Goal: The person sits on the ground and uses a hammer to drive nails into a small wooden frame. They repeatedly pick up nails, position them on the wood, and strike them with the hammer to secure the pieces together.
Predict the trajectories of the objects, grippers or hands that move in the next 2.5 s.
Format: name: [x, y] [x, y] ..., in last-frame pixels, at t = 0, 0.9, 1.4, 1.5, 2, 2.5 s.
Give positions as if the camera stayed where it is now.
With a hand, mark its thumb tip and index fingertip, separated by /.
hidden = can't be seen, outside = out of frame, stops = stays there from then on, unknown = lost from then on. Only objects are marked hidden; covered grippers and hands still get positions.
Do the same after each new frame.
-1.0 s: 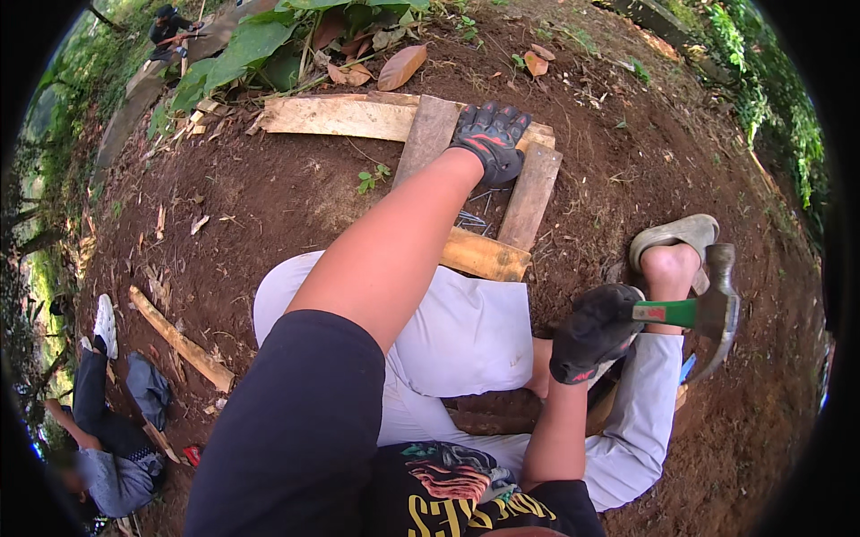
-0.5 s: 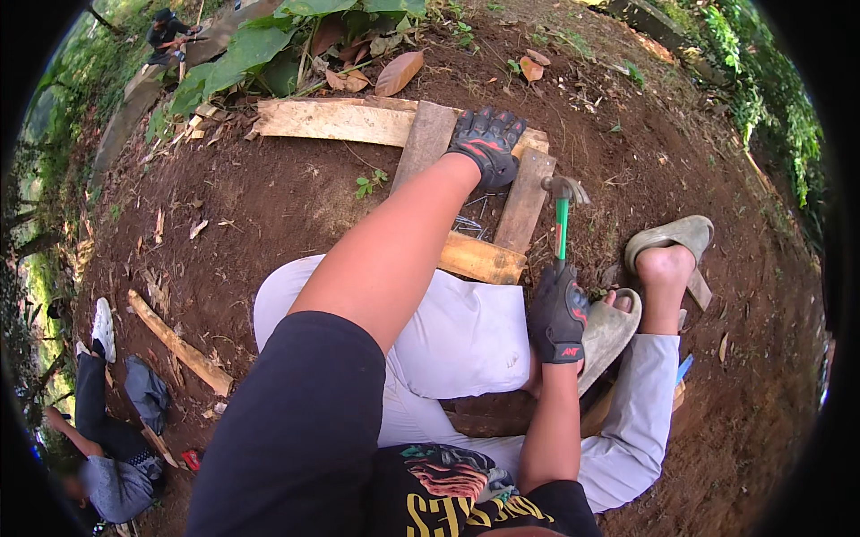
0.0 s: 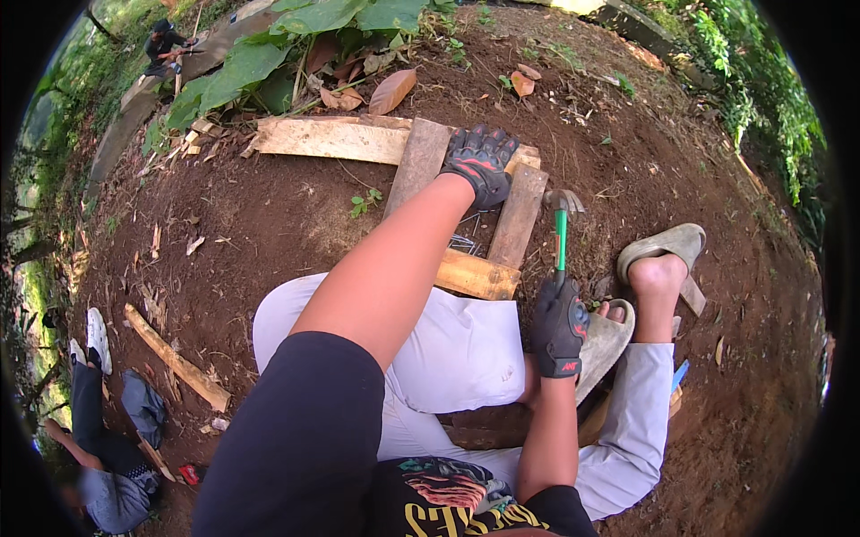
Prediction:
green-handled claw hammer: [562, 226] [601, 227] [700, 282] [659, 301] [556, 232] [593, 216]
right hand: [550, 287]/[556, 283] [574, 288]/[580, 287] [611, 297]/[604, 305] [593, 296]/[591, 302] [550, 288]/[556, 294] [564, 275]/[570, 281]

